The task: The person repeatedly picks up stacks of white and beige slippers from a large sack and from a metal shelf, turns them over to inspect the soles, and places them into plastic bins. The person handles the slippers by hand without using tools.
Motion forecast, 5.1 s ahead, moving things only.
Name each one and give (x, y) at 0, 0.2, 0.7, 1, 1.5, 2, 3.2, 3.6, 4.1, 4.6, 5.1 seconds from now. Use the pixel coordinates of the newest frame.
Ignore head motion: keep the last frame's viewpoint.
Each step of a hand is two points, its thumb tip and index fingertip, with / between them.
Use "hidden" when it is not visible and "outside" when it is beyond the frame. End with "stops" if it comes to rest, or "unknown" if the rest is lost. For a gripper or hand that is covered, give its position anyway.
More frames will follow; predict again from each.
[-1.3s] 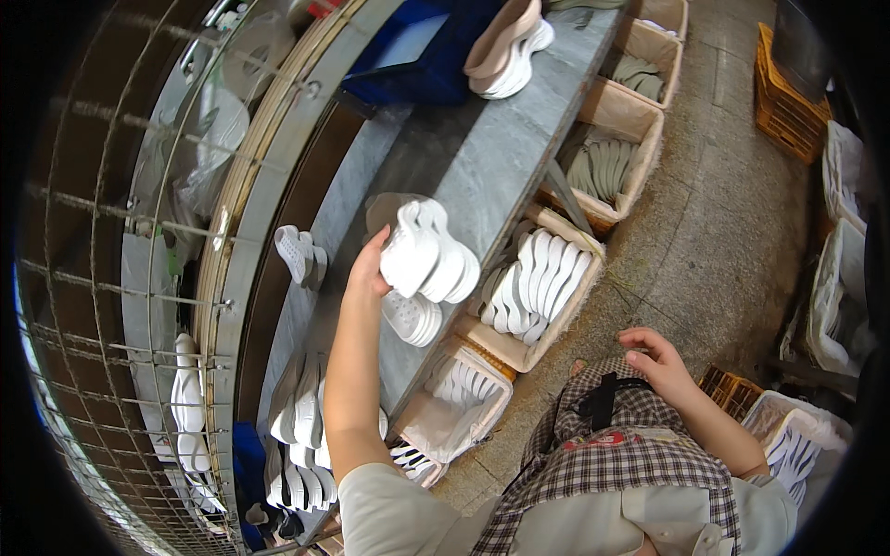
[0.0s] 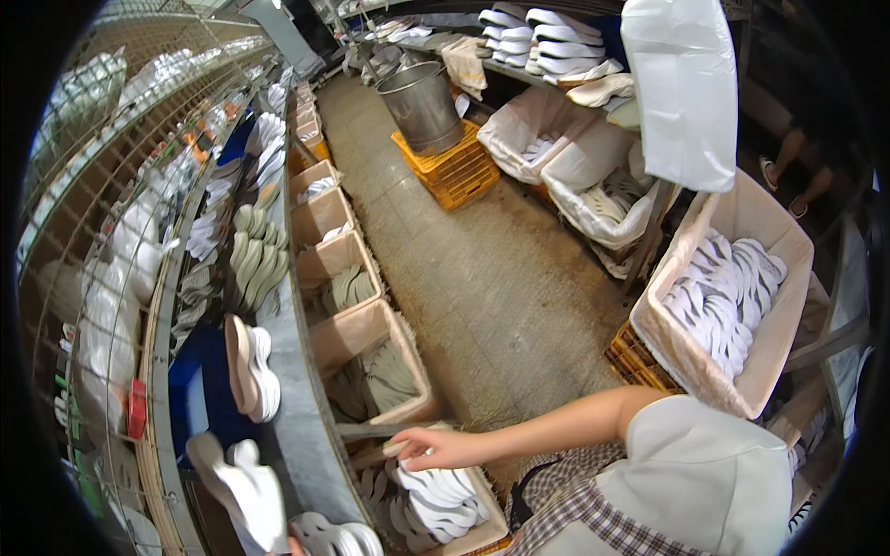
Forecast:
white shoe sole with grey tread: (242, 496) (381, 385) (511, 265) (496, 286) (472, 318) (469, 419) (435, 454) (408, 493) (407, 512) outside outside
white shoe sole with perforated top: (264, 493) (419, 390) hidden hidden hidden (502, 408) (459, 426) (460, 377) (462, 387) (441, 548) outside
left hand: (281, 544)/(275, 537) (414, 489)/(388, 453) (657, 319)/(666, 303) (688, 290)/(688, 283) (615, 309)/(610, 286) (454, 410)/(466, 397) (428, 439)/(441, 423) (412, 498)/(423, 463) (402, 515)/(418, 481) outside/(424, 539) outside
right hand: (411, 469)/(396, 447) (428, 381)/(397, 396) (550, 289)/(502, 317) (543, 310)/(502, 339) (532, 328)/(493, 357) (489, 366)/(472, 407) (486, 409)/(469, 422) (517, 363)/(460, 375) (504, 374)/(458, 388) (525, 538)/(452, 520) (526, 507)/(508, 495)

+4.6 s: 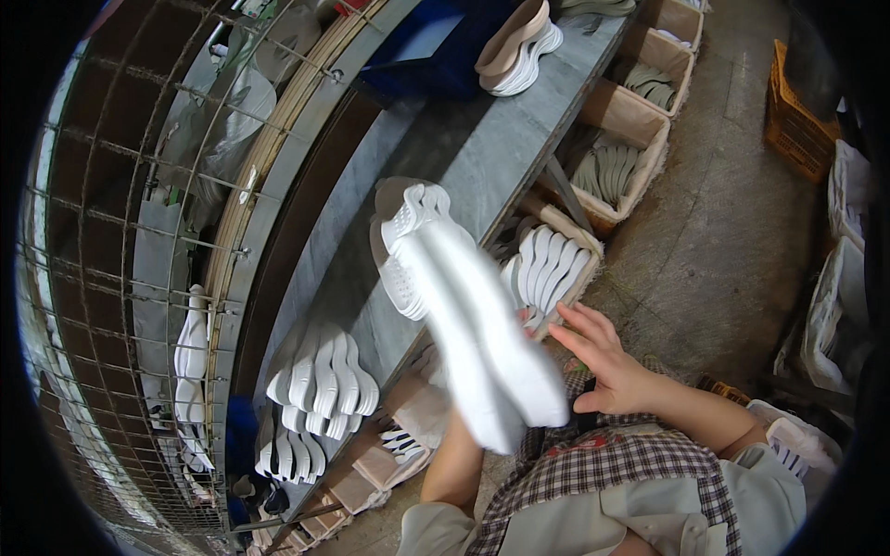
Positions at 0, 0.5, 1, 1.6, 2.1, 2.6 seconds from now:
white shoe sole with grey tread: (456, 341) (373, 284) (391, 256) hidden hidden hidden
white shoe sole with perforated top: (501, 327) (400, 300) (416, 282) hidden hidden hidden
left hand: (477, 333)/(509, 309) (356, 270)/(368, 268) (341, 250)/(335, 240) (634, 271)/(617, 262) (711, 89)/(705, 87) outside
right hand: (568, 416)/(554, 328) (586, 387)/(588, 360) (659, 351)/(659, 341) (687, 278)/(682, 284) (729, 168)/(726, 174) (754, 74)/(749, 76)

